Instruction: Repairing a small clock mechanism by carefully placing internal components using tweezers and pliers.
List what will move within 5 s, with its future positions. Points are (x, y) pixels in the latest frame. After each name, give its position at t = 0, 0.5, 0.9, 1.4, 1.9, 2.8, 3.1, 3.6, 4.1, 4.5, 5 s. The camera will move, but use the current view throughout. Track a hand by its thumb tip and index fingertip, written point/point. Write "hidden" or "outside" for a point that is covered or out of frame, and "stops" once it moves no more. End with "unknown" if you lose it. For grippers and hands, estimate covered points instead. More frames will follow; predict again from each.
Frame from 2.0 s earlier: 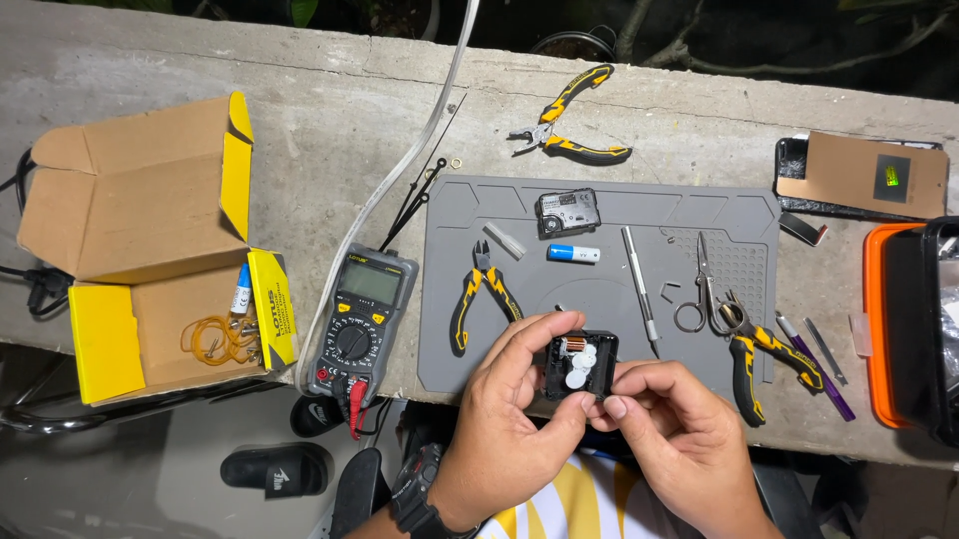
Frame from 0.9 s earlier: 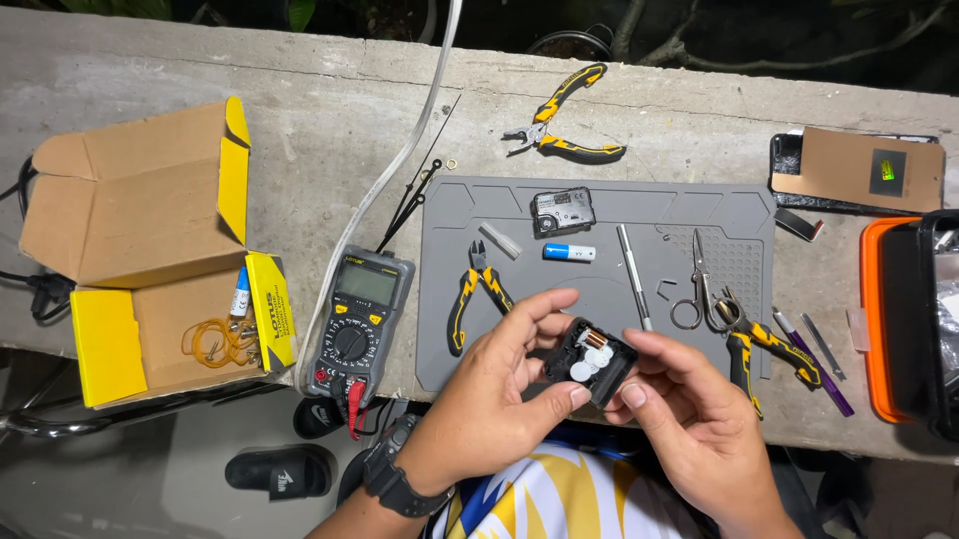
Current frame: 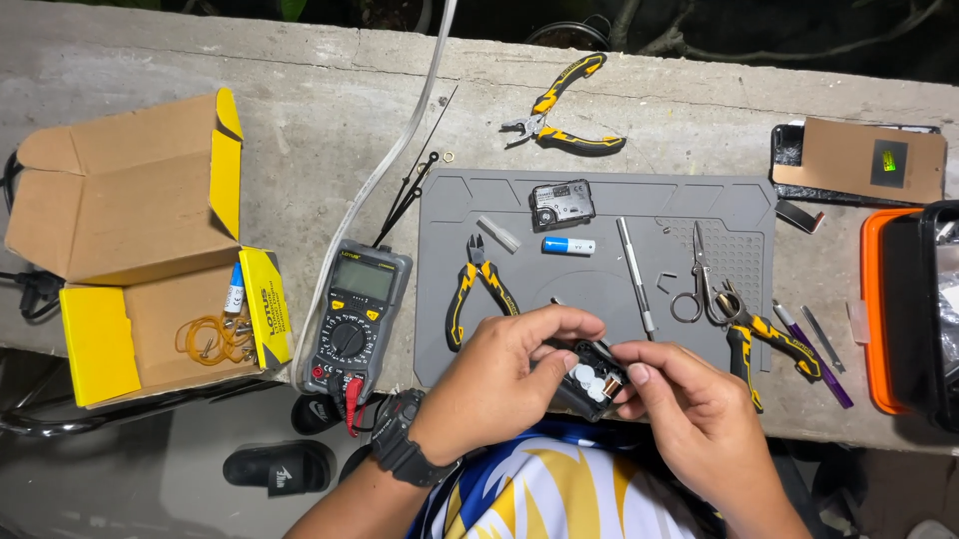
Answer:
open black clock mechanism with white gears: (590, 379) (597, 385) (580, 391) (466, 349) (530, 360) (555, 368) (553, 367) stops
yellow and black diagonal cutters: (477, 273) (477, 273) (477, 273) (477, 271) (544, 323) stops
metal tweezers: hidden (582, 324) (582, 324) (582, 324) (582, 324) (582, 324) (582, 324) (582, 324) (594, 345) (648, 346) (625, 343)
left hand: (566, 355)/(601, 330) (573, 352)/(608, 335) (553, 366)/(583, 340) (444, 325)/(450, 289) (519, 327)/(536, 301) (541, 331)/(571, 320) (520, 316)/(538, 306) (510, 355)/(521, 343) stops
right hand: (638, 369)/(613, 358) (624, 377)/(615, 374) (623, 368)/(608, 368) (499, 320)/(507, 290) (593, 373)/(589, 362) (589, 359)/(585, 374) (586, 358)/(584, 372) (586, 358)/(585, 370) (639, 375)/(631, 365) (640, 364)/(634, 319) (574, 354)/(587, 342)

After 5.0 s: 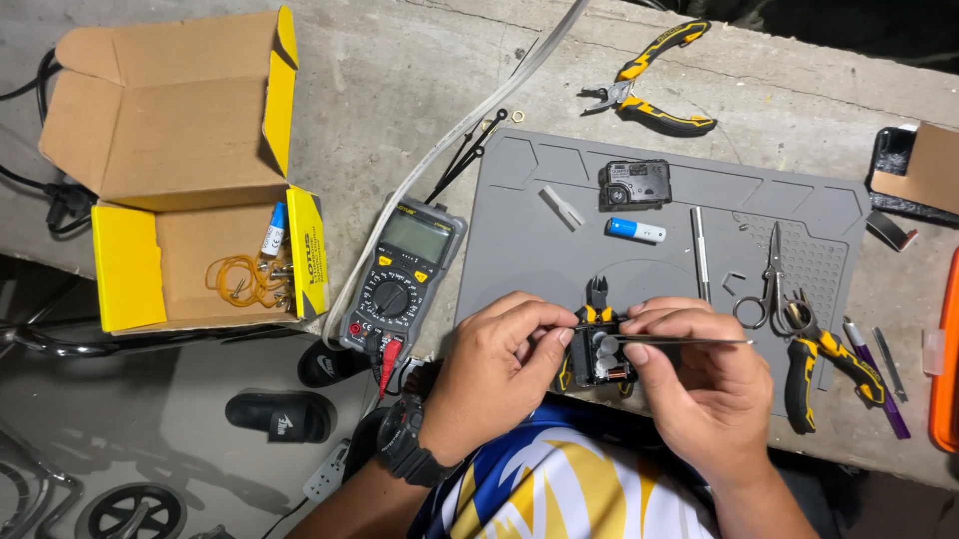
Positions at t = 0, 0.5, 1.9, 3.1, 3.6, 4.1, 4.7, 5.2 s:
metal tweezers: (674, 340) (650, 344) (649, 351) (650, 355) (646, 364) (648, 356) stops
right hand: (637, 346)/(656, 335) (613, 344)/(636, 337) (622, 341)/(627, 345) (615, 341)/(626, 347) (615, 347)/(622, 349) stops

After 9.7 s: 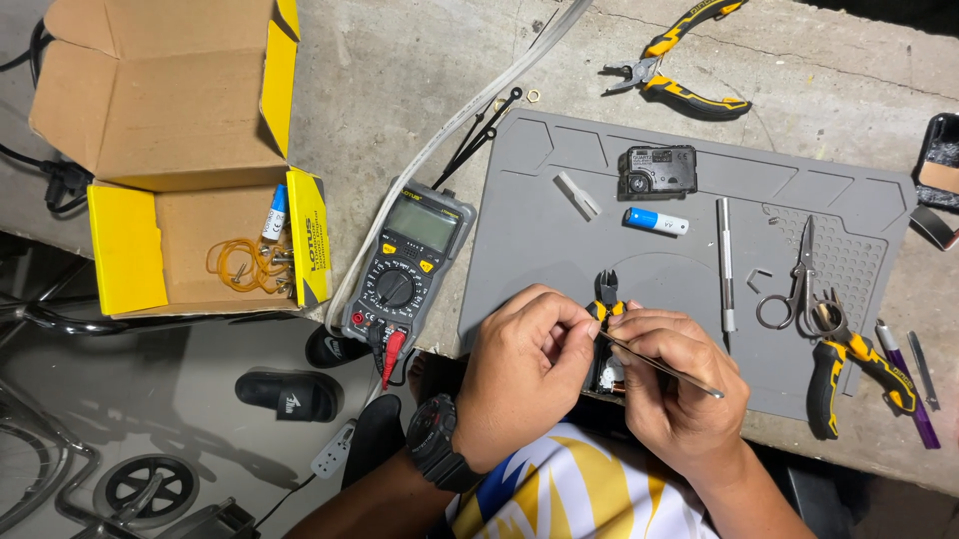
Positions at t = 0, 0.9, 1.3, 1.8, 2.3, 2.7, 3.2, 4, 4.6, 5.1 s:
right hand: (627, 348)/(636, 350) (625, 347)/(646, 348) (627, 346)/(637, 348) (635, 347)/(649, 344) (629, 346)/(646, 346) (634, 346)/(642, 345) (632, 347)/(642, 345) (633, 348)/(641, 348) (631, 346)/(644, 346) (640, 350)/(656, 345)

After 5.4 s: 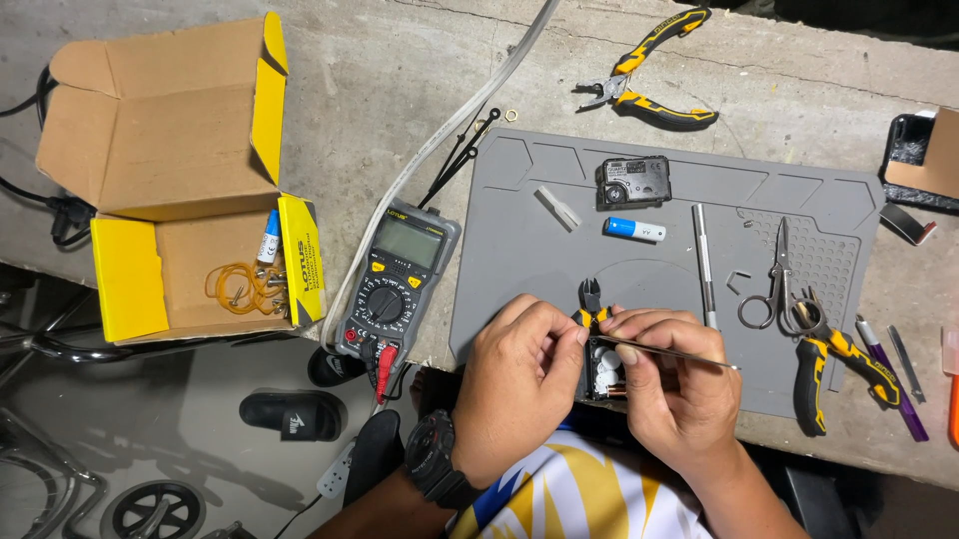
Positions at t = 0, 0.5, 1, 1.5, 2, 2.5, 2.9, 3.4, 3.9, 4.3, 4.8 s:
metal tweezers: (667, 352) (658, 355) (656, 356) (658, 355) (653, 356) (656, 353) (672, 342) (688, 339) (701, 338) (738, 356) (717, 359)
left hand: (573, 333)/(571, 348) (574, 334)/(570, 350) (572, 335)/(569, 348) (575, 335)/(568, 350) (575, 335)/(569, 352) (574, 337)/(569, 351) (577, 332)/(578, 347) (577, 330)/(578, 343) (580, 331)/(581, 347) (579, 333)/(579, 348) (589, 439)/(594, 325)
right hand: (633, 349)/(647, 345) (621, 352)/(636, 347) (621, 353)/(636, 348) (619, 353)/(635, 346) (617, 352)/(628, 347) (619, 353)/(635, 346) (638, 344)/(653, 336) (655, 344)/(670, 336) (660, 345)/(673, 329) (690, 364)/(706, 347) (685, 363)/(695, 350)

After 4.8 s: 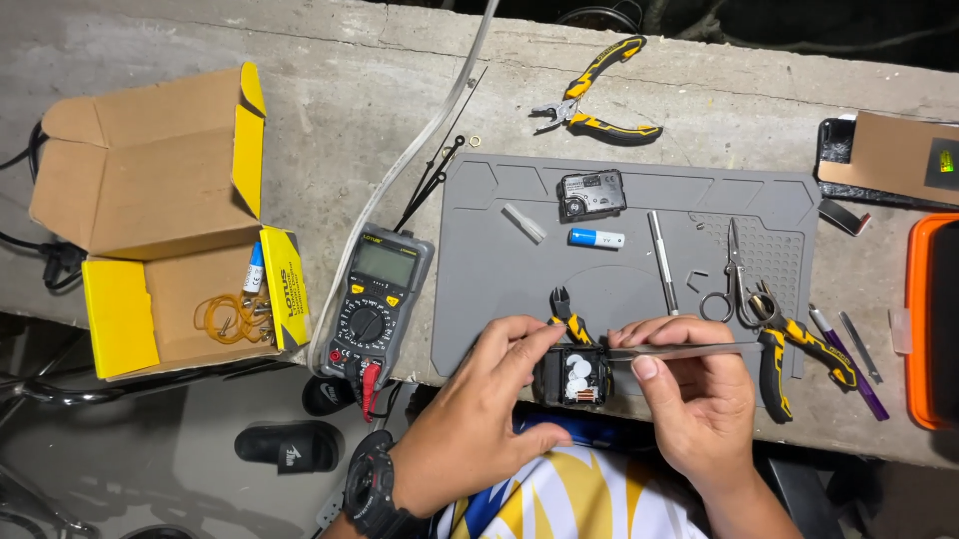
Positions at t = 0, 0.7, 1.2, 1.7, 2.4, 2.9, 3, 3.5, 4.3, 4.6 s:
open black clock mechanism with white gears: (577, 376) (592, 351) (628, 332) (630, 355) (622, 352) stops
metal tweezers: (674, 352) (750, 357) (735, 332) (710, 318) (702, 316) (700, 314) (699, 316) (701, 314) (719, 336) (717, 333)
left hand: (566, 439)/(563, 329) (590, 409)/(559, 325) (647, 396)/(589, 320) (610, 368)/(615, 350) (598, 361)/(598, 349) (603, 369)/(596, 345) (602, 369)/(598, 348) (594, 354)/(603, 344) (596, 375)/(589, 365) (597, 374)/(586, 370)
right hand: (646, 358)/(654, 345) (720, 374)/(708, 361) (680, 343)/(674, 311) (671, 330)/(651, 322) (664, 329)/(647, 310) (664, 327)/(646, 307) (664, 329)/(645, 307) (666, 327)/(650, 303) (674, 341)/(660, 315) (674, 340)/(655, 317)

